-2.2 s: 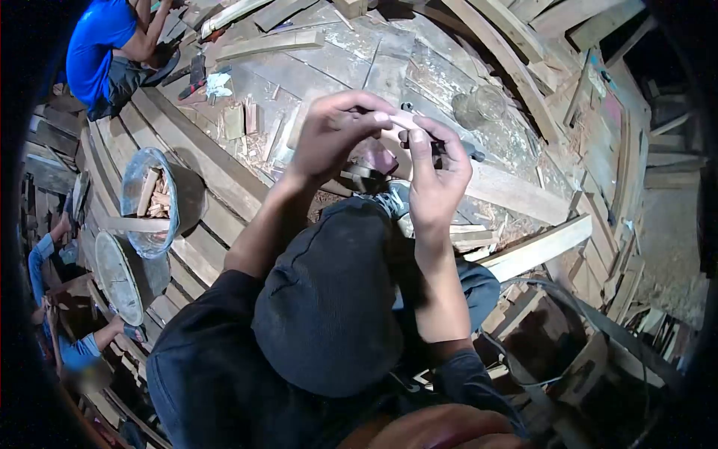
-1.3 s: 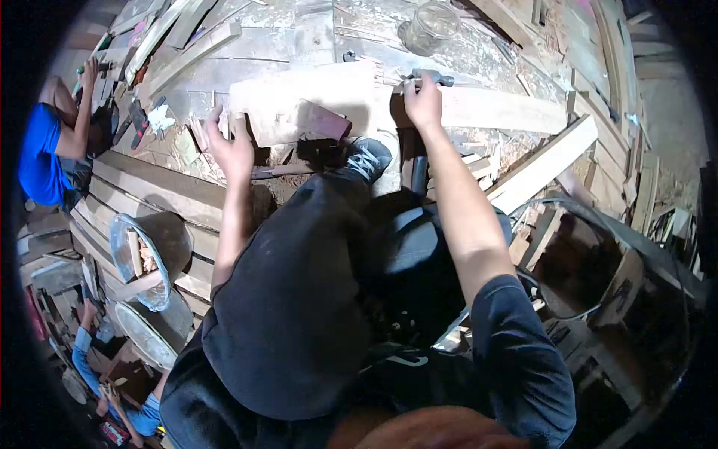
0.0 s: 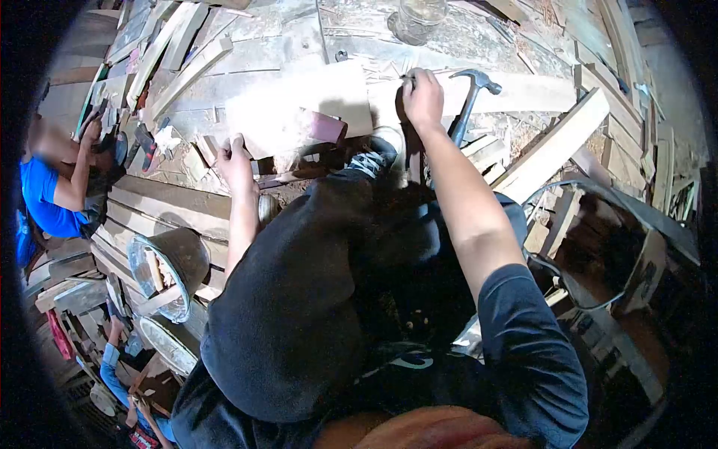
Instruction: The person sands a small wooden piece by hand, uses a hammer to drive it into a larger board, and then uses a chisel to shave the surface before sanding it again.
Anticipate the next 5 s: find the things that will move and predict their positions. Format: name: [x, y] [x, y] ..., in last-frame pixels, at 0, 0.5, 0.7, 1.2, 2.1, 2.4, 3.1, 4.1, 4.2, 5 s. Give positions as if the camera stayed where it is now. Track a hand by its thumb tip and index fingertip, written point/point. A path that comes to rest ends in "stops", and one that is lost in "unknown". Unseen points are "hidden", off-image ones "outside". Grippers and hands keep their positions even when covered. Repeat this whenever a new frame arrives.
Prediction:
small wooden peg: hidden hidden hidden [380, 57] [239, 87] [232, 89] hidden hidden hidden hidden
small wooden peg: hidden hidden hidden hidden hidden hidden hidden [324, 75] [321, 87] [297, 134]
left hand: [238, 135]/[237, 135] [238, 135]/[235, 137] [238, 136]/[235, 134] [233, 133]/[214, 131] [233, 97]/[235, 85] [232, 100]/[219, 72] [270, 112]/[254, 97] [320, 92]/[326, 79] [314, 102]/[323, 93] [289, 134]/[289, 123]
right hand: [410, 82]/[411, 76] [375, 72]/[374, 64] [380, 67]/[380, 64] [372, 54]/[374, 50] [256, 96]/[252, 99] [258, 105]/[254, 108] [382, 61]/[391, 65] [329, 92]/[320, 93] [327, 105]/[321, 105] [317, 147]/[307, 133]

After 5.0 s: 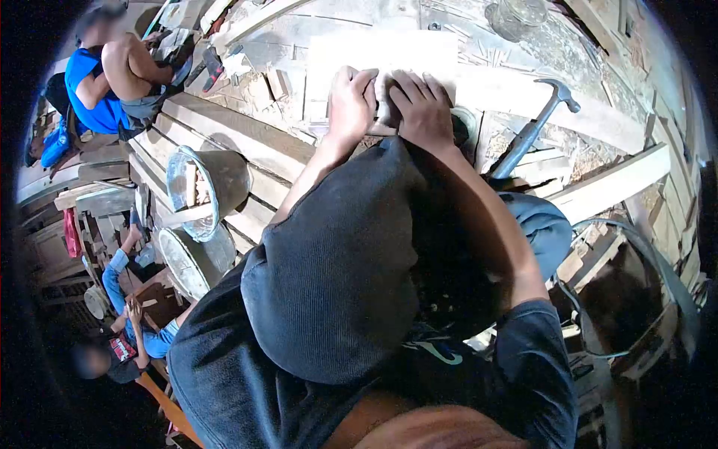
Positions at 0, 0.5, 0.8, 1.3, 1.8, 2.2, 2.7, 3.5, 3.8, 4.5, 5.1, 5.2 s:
small wooden peg: [380, 85] [381, 91] [382, 91] [388, 78] [383, 85] [387, 75] [391, 76] [386, 71] [389, 73] [388, 78] [385, 82] [390, 69]
left hand: [372, 83]/[374, 73] [372, 89]/[374, 78] [376, 85]/[378, 75] [381, 74]/[384, 64] [373, 87]/[375, 76] [377, 75]/[378, 64] [379, 76]/[385, 62] [382, 70]/[384, 60] [379, 67]/[381, 58] [374, 71]/[375, 60] [374, 82]/[377, 73] [380, 68]/[382, 59]

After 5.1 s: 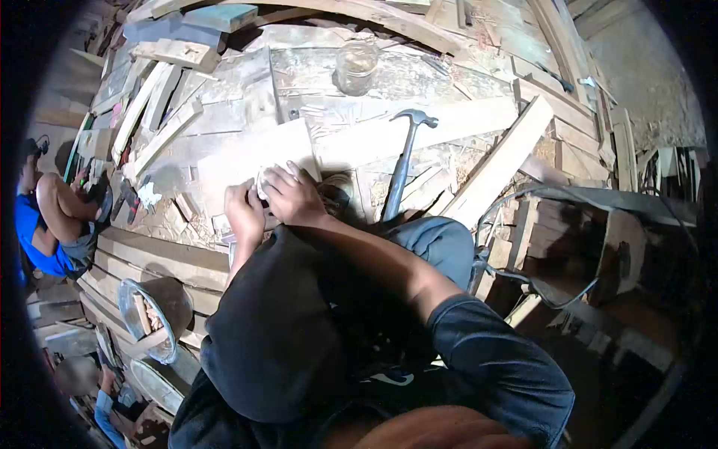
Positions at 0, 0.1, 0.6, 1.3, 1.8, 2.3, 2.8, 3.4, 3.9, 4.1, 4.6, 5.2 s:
small wooden peg: [259, 184] [258, 172] [253, 169] [243, 162] [247, 165] [265, 155] [299, 139] hidden hidden hidden hidden hidden
left hand: [251, 187]/[252, 178] [252, 174]/[252, 165] [252, 186]/[252, 177] [239, 169]/[249, 159] [235, 167]/[238, 157] [246, 166]/[247, 153] [258, 163]/[257, 148] [223, 93]/[230, 78] [213, 158]/[220, 133] [153, 209]/[159, 181] [87, 330]/[81, 302] unknown
right hand: [271, 194]/[265, 181] [268, 197]/[264, 180] [269, 203]/[262, 181] [250, 175]/[257, 158] [263, 176]/[262, 162] [273, 160]/[283, 137] [309, 128]/[301, 120] [505, 187]/[502, 185] [462, 284]/[461, 284] [458, 307]/[456, 310] [428, 366]/[428, 366] [429, 356]/[428, 355]

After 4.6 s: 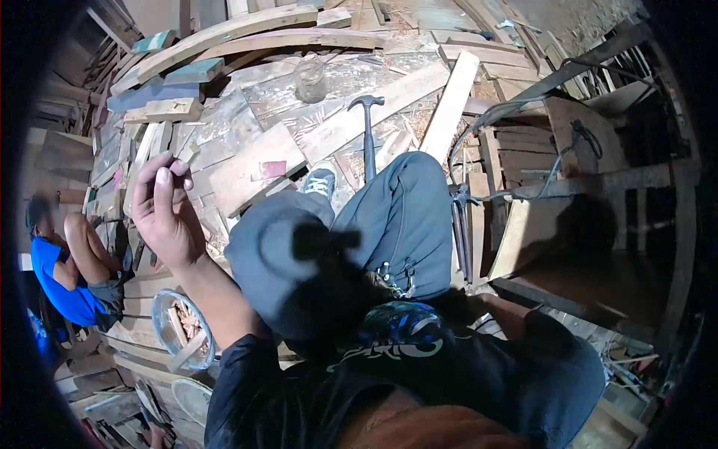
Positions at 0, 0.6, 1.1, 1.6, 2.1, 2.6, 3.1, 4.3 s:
flat metal chisel blade: [379, 12] hidden hidden hidden [387, 23] [379, 22] [386, 26] [252, 79]
left hand: [160, 173]/[164, 154] [139, 211]/[143, 178] [323, 7]/[318, 8] [312, 16]/[310, 16] [389, 23]/[392, 18] [394, 24]/[393, 24] [396, 27]/[393, 27] [218, 81]/[226, 84]
right hand: [450, 299]/[452, 302] [448, 289]/[448, 292] [462, 252]/[459, 257] [467, 181]/[466, 190] [479, 157]/[477, 166] [494, 164]/[491, 172] [497, 170]/[493, 178] [476, 264]/[472, 268]

